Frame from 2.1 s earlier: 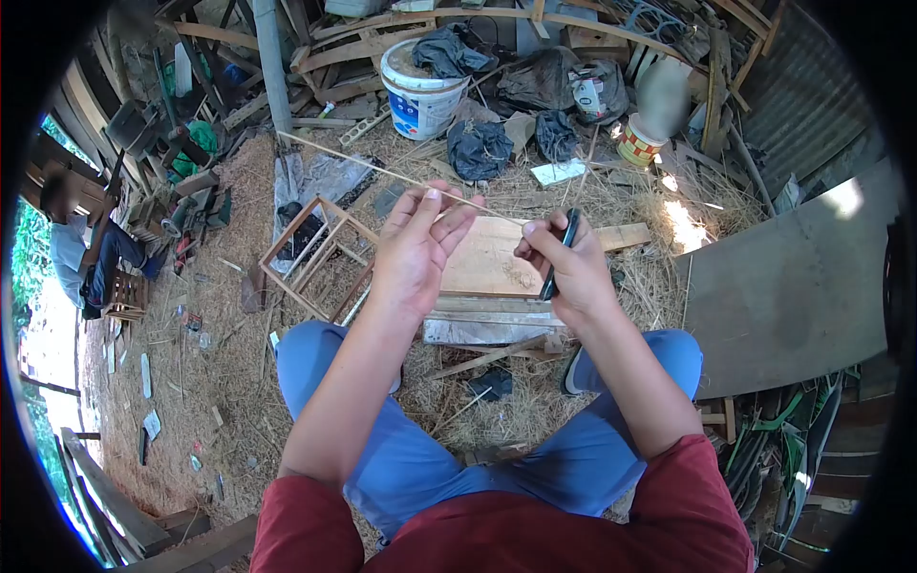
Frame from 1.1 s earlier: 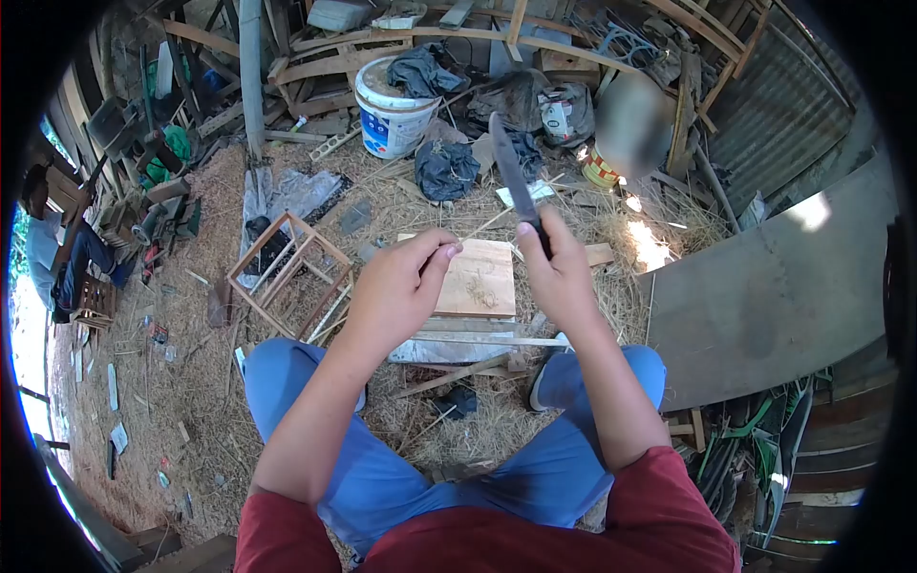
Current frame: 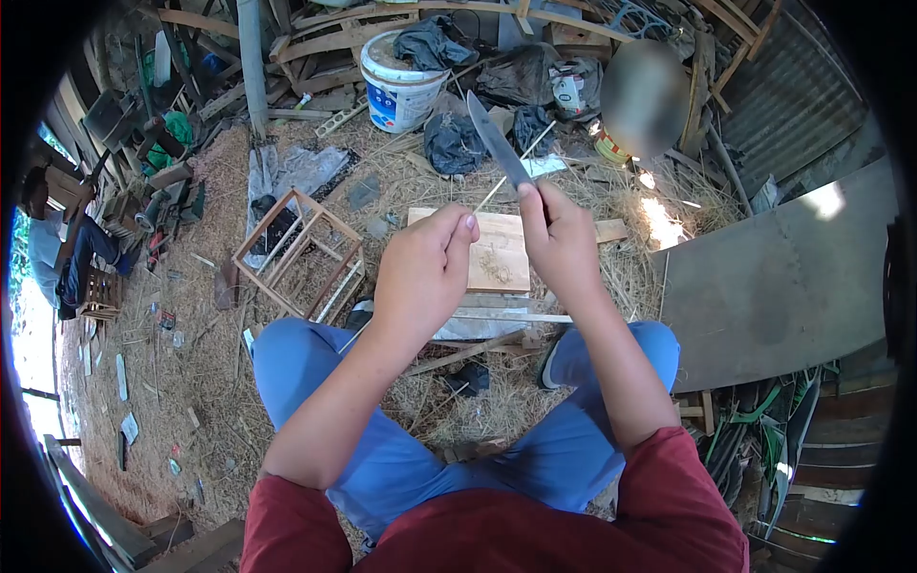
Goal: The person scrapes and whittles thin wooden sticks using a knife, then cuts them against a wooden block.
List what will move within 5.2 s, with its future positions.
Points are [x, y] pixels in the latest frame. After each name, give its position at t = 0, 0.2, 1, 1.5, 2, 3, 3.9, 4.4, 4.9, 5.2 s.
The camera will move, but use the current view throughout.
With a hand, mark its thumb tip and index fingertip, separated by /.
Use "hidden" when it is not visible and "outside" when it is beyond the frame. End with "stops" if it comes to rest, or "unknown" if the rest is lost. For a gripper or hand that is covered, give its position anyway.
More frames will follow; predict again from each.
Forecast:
knife with black handle: [509, 160] [487, 167] [486, 177] [525, 159] [470, 191] [463, 205] [501, 180] [497, 180] [494, 183] [520, 167]
left hand: [467, 219]/[465, 234] [464, 219]/[463, 236] [466, 224]/[465, 242] [473, 223]/[475, 234] [465, 222]/[465, 233] [460, 228]/[466, 246] [466, 234]/[472, 256] [469, 234]/[472, 254] [469, 233]/[471, 253] [475, 237]/[475, 253]
right hand: [521, 193]/[526, 210] [503, 204]/[512, 218] [513, 204]/[513, 223] [541, 186]/[545, 208] [501, 212]/[510, 225] [484, 231]/[494, 241] [510, 212]/[516, 228] [511, 211]/[518, 224] [505, 219]/[514, 234] [537, 194]/[541, 214]

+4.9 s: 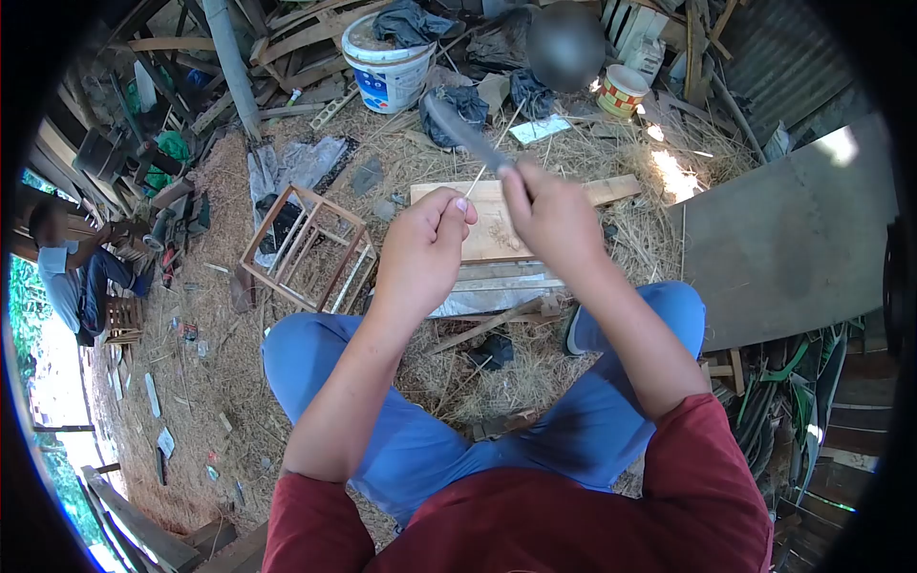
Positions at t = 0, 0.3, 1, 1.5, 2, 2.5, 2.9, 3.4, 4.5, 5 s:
knife with black handle: [481, 148] [508, 127] [480, 148] [485, 139] [483, 141] [478, 148] [465, 163] [480, 149] [495, 141] [487, 149]
left hand: [460, 204]/[467, 224] [468, 207]/[470, 223] [463, 206]/[462, 211] [466, 204]/[468, 209] [462, 196]/[461, 201] [457, 203]/[459, 207] [454, 206]/[454, 206] [457, 206]/[455, 210] [462, 203]/[462, 203] [462, 206]/[466, 207]
right hand: [498, 184]/[512, 199] [529, 154]/[538, 175] [503, 177]/[512, 195] [508, 171]/[520, 184] [501, 169]/[513, 187] [499, 176]/[509, 193] [488, 193]/[504, 205] [496, 181]/[508, 197] [515, 167]/[527, 183] [510, 174]/[525, 191]

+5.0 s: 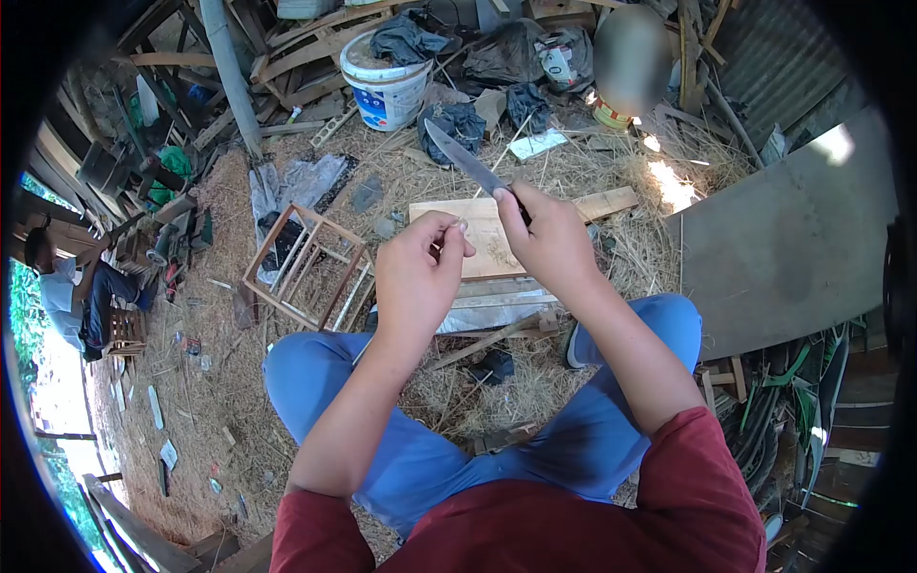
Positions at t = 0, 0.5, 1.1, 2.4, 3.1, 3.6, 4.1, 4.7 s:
knife with black handle: [479, 172] [469, 191] [446, 214] [452, 191] [475, 178] [493, 161] [473, 181] [450, 199]
thin wooden stick: [458, 223] [444, 233] [436, 236] [442, 223] [447, 220] [451, 224] [446, 223] [443, 226]
left hand: [455, 229]/[460, 229] [443, 236]/[443, 236] [439, 235]/[439, 237] [446, 227]/[444, 228] stops
right hand: [501, 195]/[517, 211] [484, 215]/[497, 230] [466, 238]/[478, 252] [477, 215]/[491, 228] [490, 209]/[499, 221] [509, 186]/[524, 204] [489, 207]/[502, 218] [476, 220]/[490, 232]

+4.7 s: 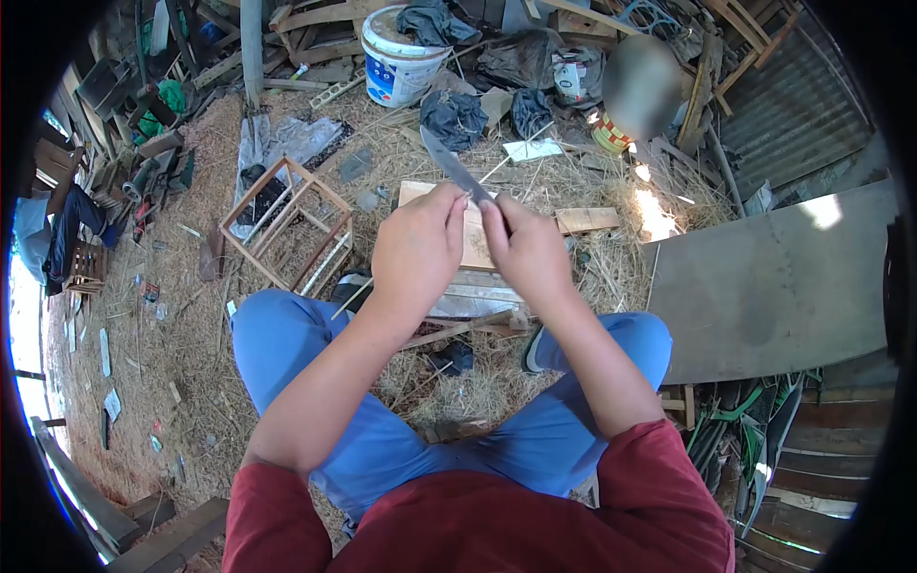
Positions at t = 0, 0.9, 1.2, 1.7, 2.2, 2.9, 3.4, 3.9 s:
knife with black handle: [464, 179] [482, 164] [501, 158] [492, 167] [511, 155] [481, 174] [503, 153] [511, 150]
left hand: [462, 201]/[458, 201] [460, 202]/[453, 206] [467, 205]/[459, 207] [467, 203]/[460, 209] [474, 205]/[471, 209] [466, 208]/[468, 221] stops
right hand: [487, 204]/[495, 219] [499, 189]/[505, 205] [509, 191]/[513, 208] [506, 195]/[514, 213] [522, 183]/[533, 201] [489, 199]/[502, 215] [503, 189]/[513, 202] [510, 185]/[520, 197]

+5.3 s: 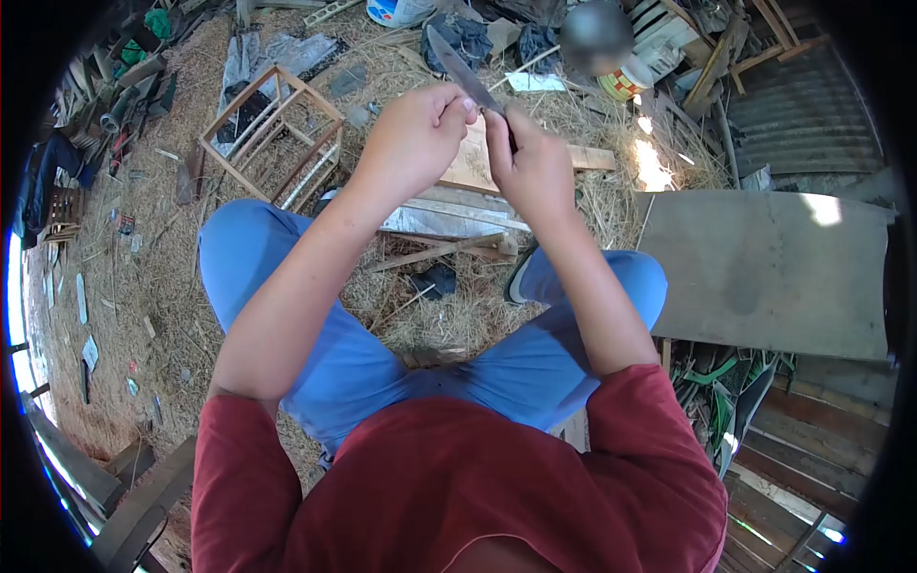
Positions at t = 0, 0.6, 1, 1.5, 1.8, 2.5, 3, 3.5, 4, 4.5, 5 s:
knife with black handle: [474, 89] [470, 87] [503, 68] [489, 73] [497, 69] [545, 67] [562, 65] [489, 84] [484, 86] [489, 82] [513, 70]
thin wooden stick: [464, 107] [461, 107] [464, 112] [461, 110] [457, 107] [483, 119] [485, 129] [469, 111] stops
left hand: [469, 106]/[465, 119] [463, 103]/[461, 115] [464, 111]/[462, 120] [462, 113]/[459, 125] [457, 115]/[453, 129] [483, 123]/[482, 134] [487, 134]/[489, 145] [469, 116]/[465, 120] [467, 112]/[463, 116] [476, 103]/[473, 103] [478, 104]/[474, 107]
right hand: [498, 112]/[507, 128] [487, 115]/[497, 130] [510, 97]/[519, 116] [504, 101]/[511, 120] [505, 98]/[513, 116] [531, 88]/[527, 108] [546, 83]/[541, 101] [511, 109]/[518, 121] [496, 113]/[501, 125] [500, 114]/[507, 131] [514, 106]/[517, 124]

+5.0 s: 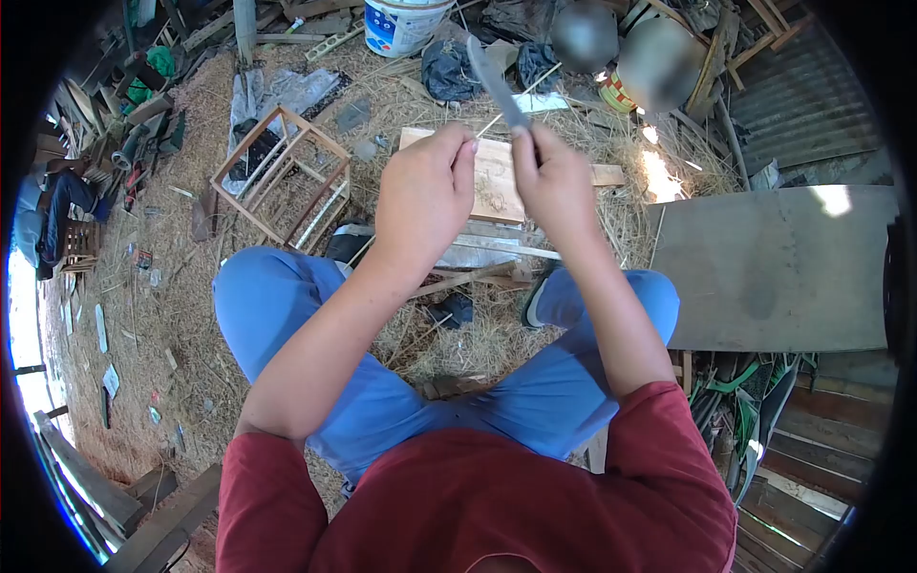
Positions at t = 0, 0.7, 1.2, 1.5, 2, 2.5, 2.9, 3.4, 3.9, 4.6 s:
knife with black handle: [506, 103] [474, 115] [475, 124] [490, 113] [518, 100] [480, 119] [479, 112] [469, 127] [468, 132] [523, 96]
left hand: [473, 144]/[469, 147] [465, 143]/[461, 144] [465, 151]/[457, 152] [470, 146]/[466, 147] [479, 150]/[481, 152] [471, 149]/[471, 152] [465, 148]/[464, 155] [469, 153]/[468, 159] stops
right hand: [510, 140]/[516, 157] [494, 147]/[497, 159] [498, 146]/[501, 158] [505, 142]/[508, 159] [530, 129]/[530, 147] [504, 144]/[509, 158] [491, 146]/[498, 158] [490, 155]/[494, 165] [488, 158]/[499, 172] [538, 125]/[539, 141]

